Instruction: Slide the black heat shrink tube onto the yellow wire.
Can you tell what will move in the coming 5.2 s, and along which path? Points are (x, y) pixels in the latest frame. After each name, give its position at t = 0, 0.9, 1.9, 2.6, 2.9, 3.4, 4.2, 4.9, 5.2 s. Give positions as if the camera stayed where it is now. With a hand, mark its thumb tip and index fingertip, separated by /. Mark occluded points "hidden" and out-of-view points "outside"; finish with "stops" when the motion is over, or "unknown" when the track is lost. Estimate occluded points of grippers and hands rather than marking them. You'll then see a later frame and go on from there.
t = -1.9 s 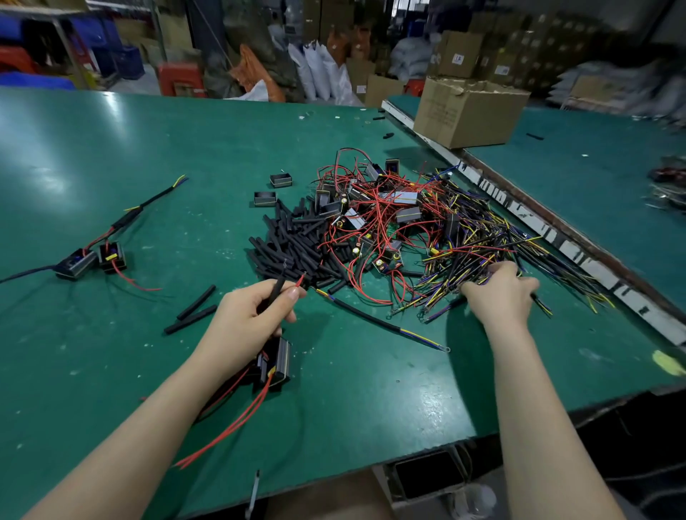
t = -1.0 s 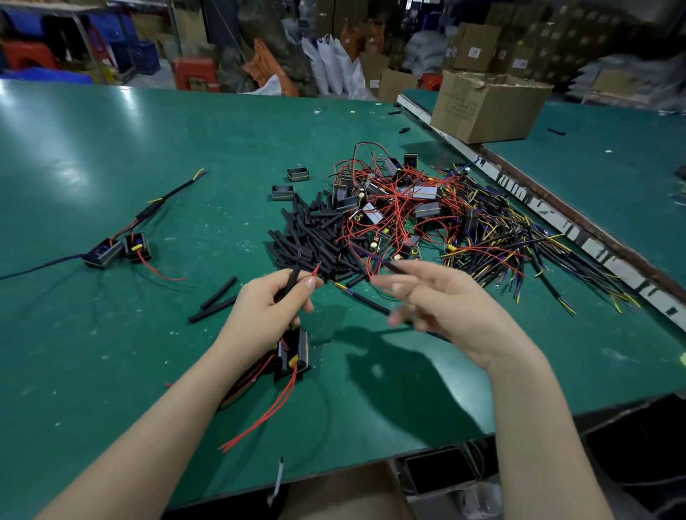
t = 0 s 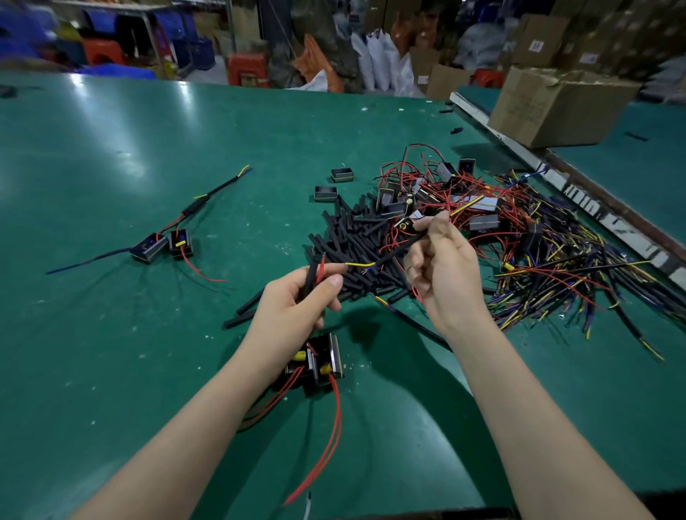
black sleeved cable with yellow wire ends: (411, 240) (396, 243) hidden hidden hidden hidden hidden hidden hidden
black sleeved cable with yellow, blue and red wires: hidden hidden hidden hidden (500, 287) (419, 243) (413, 249) (409, 258) (412, 257)
left hand: (335, 274)/(347, 268) (334, 268)/(342, 288) (341, 279)/(354, 293) (344, 282)/(352, 295) (343, 280)/(352, 292) (347, 284)/(359, 286) (348, 289)/(353, 296) (344, 294)/(348, 302) (347, 283)/(351, 286)
right hand: (436, 212)/(415, 230) (416, 220)/(394, 237) (499, 316)/(520, 298) (545, 315)/(554, 341) (483, 286)/(487, 266) (448, 214)/(421, 224) (382, 254)/(380, 255) (376, 280)/(375, 282) (369, 279)/(383, 270)

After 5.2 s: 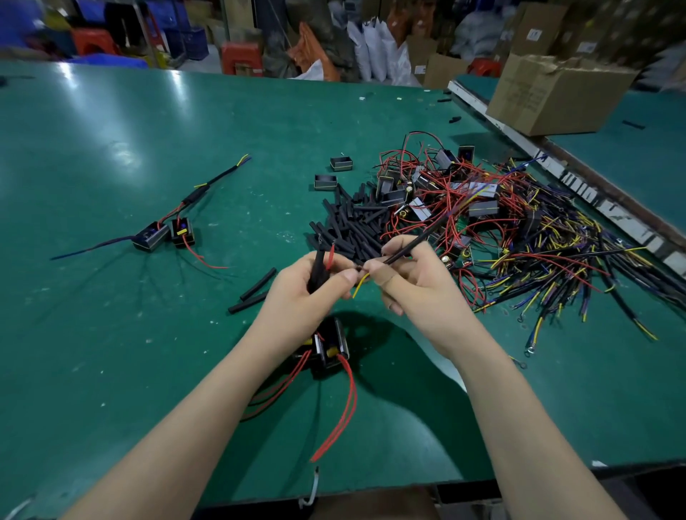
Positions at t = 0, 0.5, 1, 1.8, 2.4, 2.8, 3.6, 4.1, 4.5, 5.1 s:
pair of black modules with red wires and sleeved leads: (327, 344) (323, 349) (322, 355) (324, 359) (341, 358) (343, 359) (334, 353) (321, 354) (315, 360) (318, 366)
black sleeved cable with yellow, blue and red wires: (414, 242) (423, 238) (426, 250) (394, 286) (408, 274) (418, 266) (427, 244) (409, 244) (416, 234) (407, 286)
left hand: (350, 268)/(353, 271) (351, 268)/(356, 270) (351, 267)/(353, 273) (348, 266)/(349, 262) (341, 264)/(353, 257) (347, 265)/(358, 266) (352, 261)/(360, 263) (350, 265)/(356, 264) (352, 263)/(349, 279) (348, 267)/(340, 287)
right hand: (371, 264)/(385, 255) (374, 255)/(393, 243) (370, 257)/(391, 248) (361, 273)/(366, 267) unknown

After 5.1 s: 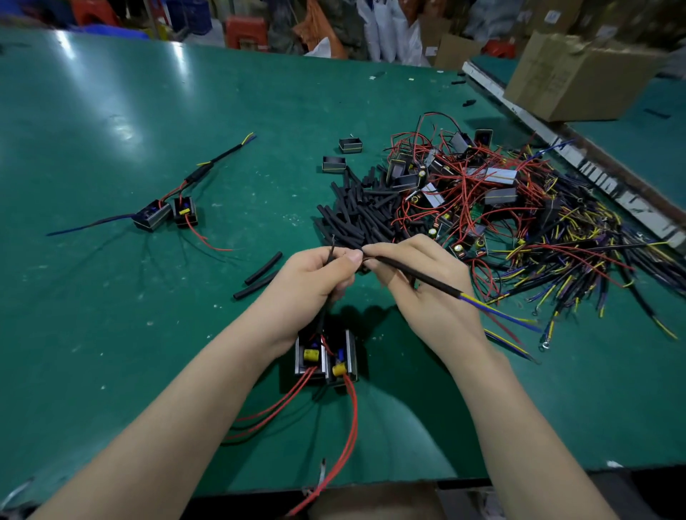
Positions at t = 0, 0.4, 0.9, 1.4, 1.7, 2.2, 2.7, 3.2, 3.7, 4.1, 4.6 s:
pair of black modules with red wires and sleeved leads: (325, 357) (326, 357) (320, 358) (323, 347) (325, 353) (322, 367) (321, 367) (322, 365) (313, 367) (307, 363) (307, 366)
black sleeved cable with yellow, blue and red wires: (420, 277) (441, 263) (437, 263) (443, 252) (444, 252) (442, 250) (423, 260) (432, 255) (426, 261) stops
left hand: (358, 254)/(350, 276) (358, 246)/(353, 264) (363, 261)/(362, 274) (337, 235)/(359, 232) (367, 261)/(362, 236) (368, 263)/(364, 256) (351, 243)/(348, 254) (357, 263)/(366, 275) (349, 256)/(376, 277) (345, 258)/(378, 268) (351, 262)/(357, 292)
right hand: (373, 257)/(367, 246) (372, 250)/(368, 247) (368, 259)/(375, 255) (383, 243)/(391, 233) (382, 242)/(395, 237) (380, 250)/(392, 232) (365, 261)/(363, 259) (373, 256)/(377, 249) (369, 264)/(375, 254) (365, 265)/(377, 259) (365, 268)/(373, 261)

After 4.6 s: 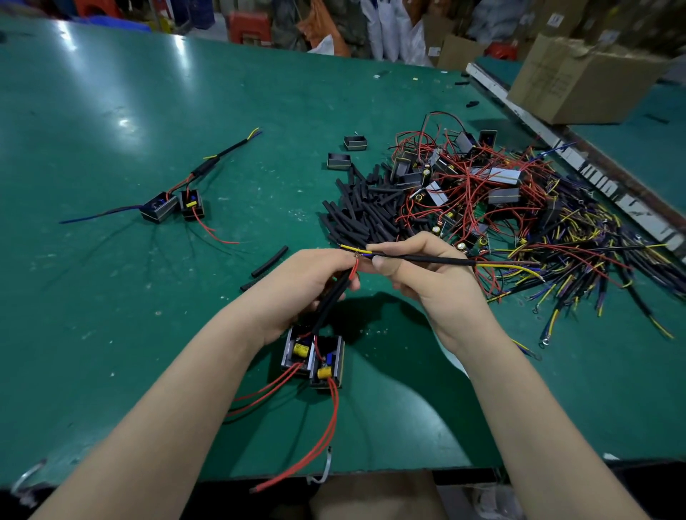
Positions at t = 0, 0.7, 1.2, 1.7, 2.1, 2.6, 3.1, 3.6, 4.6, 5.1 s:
pair of black modules with red wires and sleeved leads: (313, 358) (318, 356) (319, 353) (315, 356) (313, 363) (312, 357) (319, 355) (320, 359) (327, 350) (326, 350)
black sleeved cable with yellow, blue and red wires: (429, 258) (431, 260) (424, 257) (425, 237) (423, 240) (413, 249) (408, 277) stops
left hand: (357, 257)/(363, 287) (361, 258)/(360, 279) (360, 248)/(360, 246) (359, 248)/(364, 255) (354, 255)/(358, 266) (349, 245)/(348, 254) (356, 244)/(358, 250) (363, 261)/(369, 263) (377, 272)/(372, 253) (373, 269)/(374, 259)
right hand: (371, 264)/(381, 256) (376, 254)/(382, 253) (373, 257)/(382, 255) (385, 234)/(373, 268) (373, 253)/(372, 265) (359, 260)/(373, 302) (375, 253)/(369, 254) (378, 252)/(374, 250) (379, 252)/(374, 251) (375, 251)/(371, 257)

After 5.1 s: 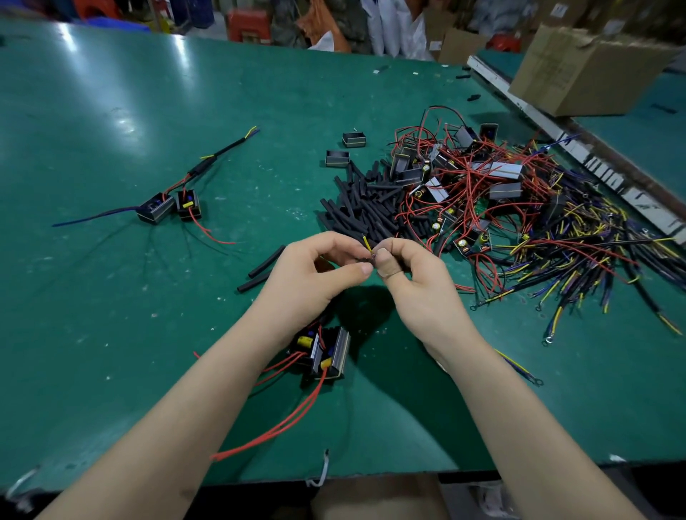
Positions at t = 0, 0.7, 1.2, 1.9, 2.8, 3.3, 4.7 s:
left hand: (370, 268)/(371, 257) (358, 263)/(362, 263) (364, 267)/(364, 265) (358, 254)/(363, 261) (362, 249)/(370, 247) (346, 228)/(351, 240) (361, 236)/(367, 254)
right hand: (372, 249)/(368, 256) (373, 247)/(365, 260) (372, 247)/(370, 255) (378, 255)/(367, 243) (370, 255)/(370, 243) (372, 254)/(375, 237) (373, 258)/(373, 229)

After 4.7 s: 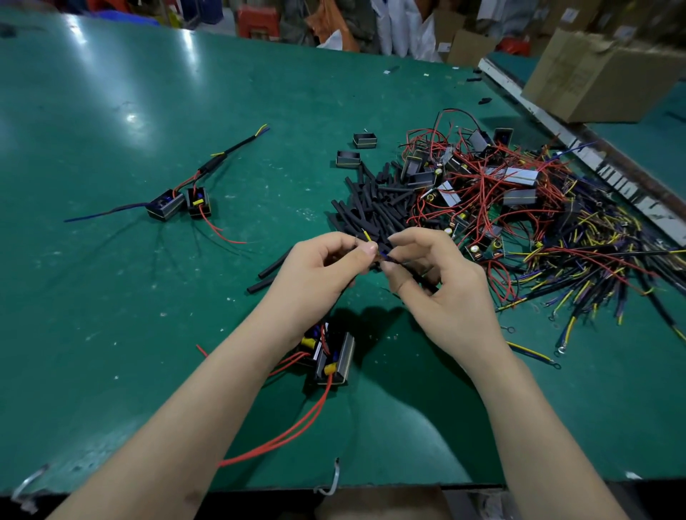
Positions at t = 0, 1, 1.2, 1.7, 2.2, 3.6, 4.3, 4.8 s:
pair of black modules with red wires and sleeved leads: (327, 356) (327, 356) (324, 356) (322, 360) (322, 360) (316, 359) (308, 351) (312, 350)
left hand: (375, 242)/(381, 262) (374, 262)/(376, 256) (375, 267)/(377, 268) (369, 253)/(370, 255) (362, 256)/(359, 258) (362, 262)/(370, 274) (379, 272)/(378, 255) (382, 270)/(387, 257)
right hand: (387, 265)/(389, 236) (394, 264)/(396, 236) (394, 261)/(394, 233) (389, 266)/(395, 238) (381, 272)/(377, 266) (379, 271)/(366, 277) (380, 268)/(365, 270) (384, 261)/(372, 275)

